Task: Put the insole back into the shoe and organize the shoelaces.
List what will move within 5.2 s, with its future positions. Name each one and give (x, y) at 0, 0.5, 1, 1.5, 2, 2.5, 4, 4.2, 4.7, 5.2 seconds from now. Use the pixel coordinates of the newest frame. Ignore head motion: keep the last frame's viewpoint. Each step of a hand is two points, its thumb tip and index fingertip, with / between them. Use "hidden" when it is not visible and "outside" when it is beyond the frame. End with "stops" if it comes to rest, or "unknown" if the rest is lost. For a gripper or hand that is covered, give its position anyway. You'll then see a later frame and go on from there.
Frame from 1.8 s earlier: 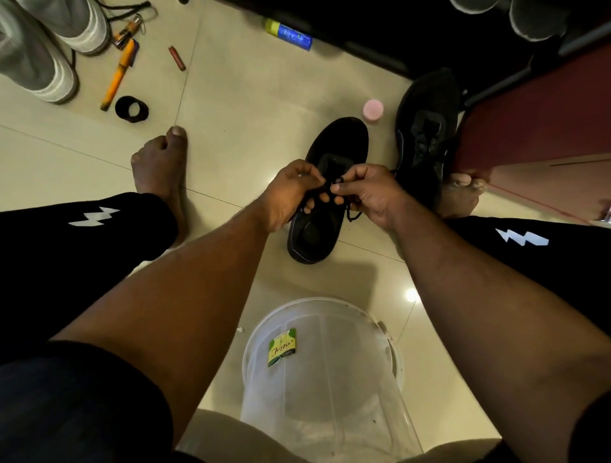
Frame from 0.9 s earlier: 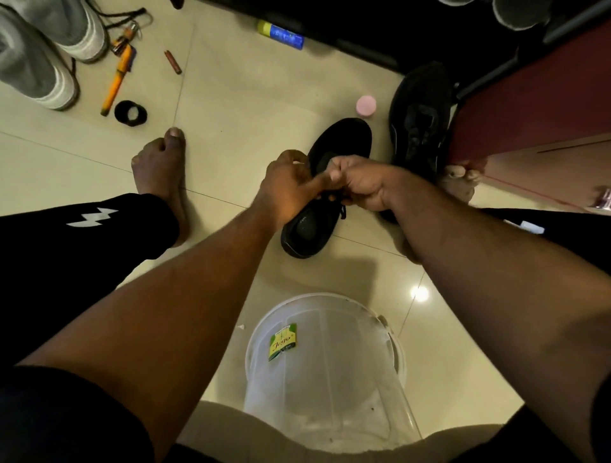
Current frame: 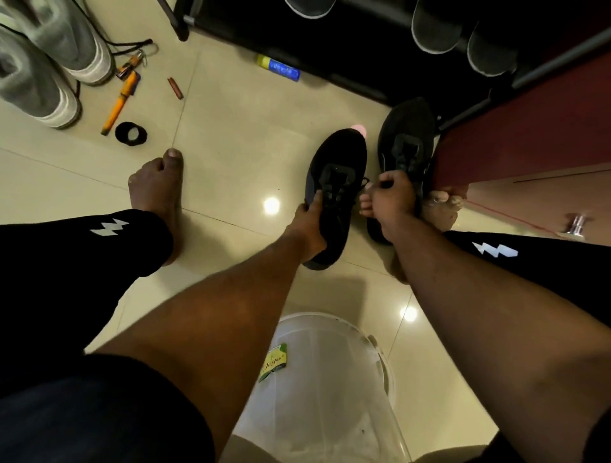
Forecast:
black sneaker: (335, 195) (354, 185) (354, 183) stops
white and grey sneaker: (31, 76) (31, 76) (31, 76) (1, 49) (89, 139) (201, 228) stops
white and grey sneaker: (65, 34) (65, 34) (65, 34) outside outside (223, 223) (250, 215) (255, 206) (263, 207) (257, 212)
left hand: (332, 242)/(321, 192) (306, 208)/(290, 158) (105, 134)/(68, 104) (34, 99)/(22, 88) (137, 209)/(149, 203) (229, 290)/(226, 283) (259, 202)/(258, 201) (273, 194)/(275, 196) (272, 206)/(273, 193) (269, 213)/(272, 202)
right hand: (376, 186)/(378, 177) (329, 185)/(329, 178) (140, 124)/(119, 104) (59, 54)/(57, 42) (176, 184)/(173, 181) (280, 266)/(275, 250) (287, 204)/(278, 199) (285, 201)/(274, 201) (290, 198)/(283, 200) (277, 209)/(283, 209)

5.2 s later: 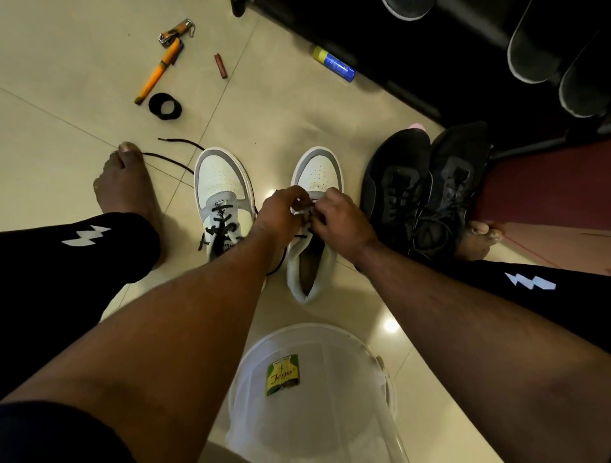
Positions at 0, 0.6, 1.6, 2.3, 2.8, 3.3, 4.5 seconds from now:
white and grey sneaker: (313, 224) (316, 231) (315, 233) (315, 236) (316, 236) (317, 236) (318, 229)
left hand: (302, 218)/(308, 207) (300, 220)/(311, 217) (307, 234)/(313, 224) (305, 233)/(301, 228) (309, 237)/(309, 231) (285, 241)/(288, 225) (308, 245)/(321, 221)
right hand: (312, 215)/(318, 216) (332, 227)/(325, 221) (326, 237)/(324, 234) (332, 241)/(331, 239) (326, 244)/(326, 243) (363, 257)/(361, 261) (308, 258)/(308, 255)

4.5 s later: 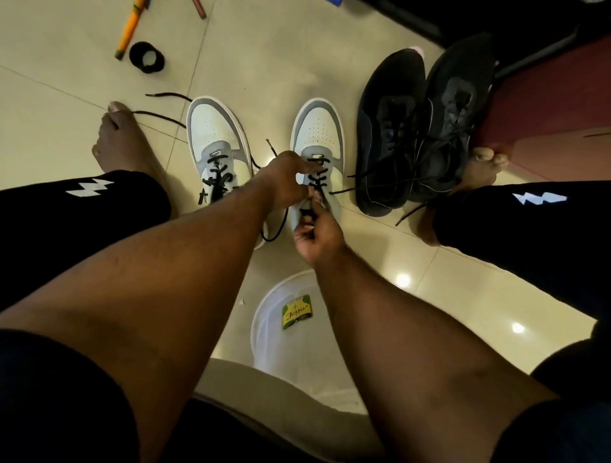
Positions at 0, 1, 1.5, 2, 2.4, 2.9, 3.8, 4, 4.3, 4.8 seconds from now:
white and grey sneaker: (317, 170) (317, 156) (319, 155) (318, 153) (319, 156) (347, 243) (340, 141) (343, 141) (344, 148) (320, 153)
left hand: (308, 187)/(320, 162) (329, 166)/(331, 155) (328, 182)/(328, 143) (326, 168)/(311, 142) (295, 155)/(282, 173) (312, 17)/(345, 52) outside outside outside (225, 130)/(208, 71)
right hand: (310, 200)/(310, 197) (341, 185)/(346, 173) (346, 182)/(355, 173) (361, 163)/(358, 168) (372, 162)/(377, 167) (433, 56)/(390, 82) unknown

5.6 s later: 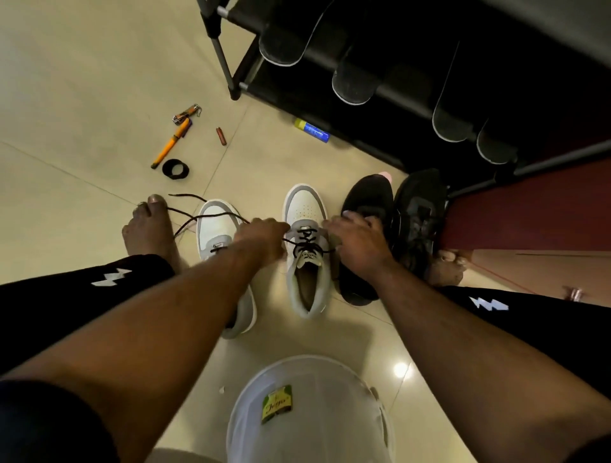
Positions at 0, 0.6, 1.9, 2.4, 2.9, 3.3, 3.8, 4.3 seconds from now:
white and grey sneaker: (306, 250) (306, 250) (306, 245) (305, 245) (305, 244) (309, 236) stops
left hand: (285, 248)/(287, 229) (311, 275)/(319, 222) (286, 249)/(284, 252) (291, 248)/(287, 248) (292, 218)/(287, 228) (290, 219)/(297, 220) (298, 224)/(292, 212) (311, 222)/(312, 216)
right hand: (344, 241)/(323, 213) (338, 253)/(326, 236) (336, 251)/(331, 257) (326, 251)/(323, 254) (328, 231)/(321, 239) (318, 208)/(319, 219) (318, 224)/(319, 214) (313, 232)/(324, 227)

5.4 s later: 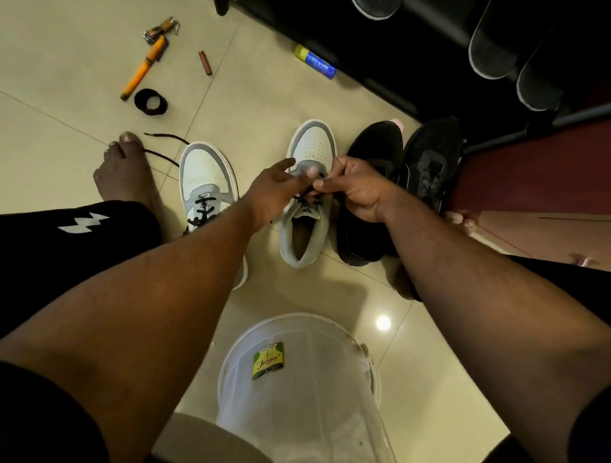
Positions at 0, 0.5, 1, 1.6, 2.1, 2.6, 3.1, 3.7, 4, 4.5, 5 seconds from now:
white and grey sneaker: (210, 210) (210, 210) (196, 230) (157, 242) (133, 371) (180, 293) (200, 217) (200, 230) (201, 234) (205, 235) (204, 246)
left hand: (316, 172)/(313, 184) (270, 195)/(258, 208) (228, 179)/(211, 175) (204, 248)/(193, 244) (169, 261)/(146, 252) (206, 240)/(202, 228) (237, 226)/(229, 217) (220, 227)/(234, 213) (237, 250)/(236, 214) (243, 223)/(251, 214) (209, 225)/(196, 206)
right hand: (311, 193)/(332, 180) (355, 186)/(367, 184) (322, 198)/(334, 172) (229, 242)/(229, 229) (279, 207)/(312, 220) (257, 272)/(252, 270) (232, 228)/(225, 229) (248, 236)/(240, 235) (252, 243)/(243, 237) (268, 231)/(266, 231) (268, 218)/(263, 217)

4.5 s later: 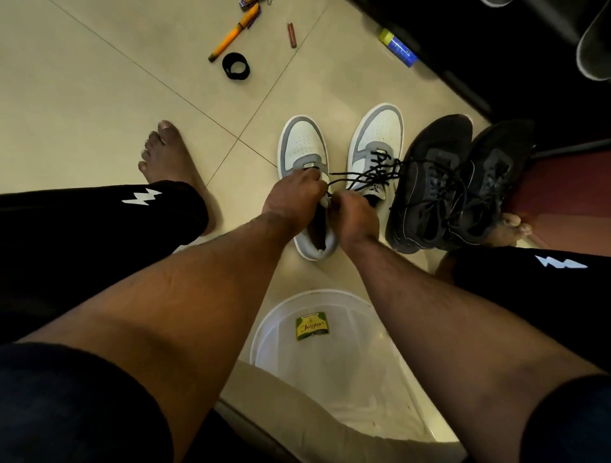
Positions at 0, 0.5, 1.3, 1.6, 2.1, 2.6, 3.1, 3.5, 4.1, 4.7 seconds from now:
white and grey sneaker: (306, 186) (303, 196) (304, 198) (305, 198) (304, 196) (304, 196) (307, 197) (308, 199) (311, 207) (312, 199)
left hand: (314, 190)/(320, 183) (282, 187)/(271, 169) (283, 195)/(294, 195) (294, 197)/(299, 199) (289, 199)/(294, 198) (290, 200)/(292, 205) (272, 211)/(285, 208) (278, 212)/(279, 219) (297, 233)/(293, 207) (312, 220)/(315, 209)
right hand: (334, 202)/(331, 203) (337, 190)/(331, 188) (314, 190)/(314, 193) (318, 201)/(311, 197) (323, 197)/(319, 190) (319, 200)/(313, 195) (332, 206)/(336, 204) (354, 206)/(348, 207) (376, 215)/(377, 214) (334, 228)/(330, 217)

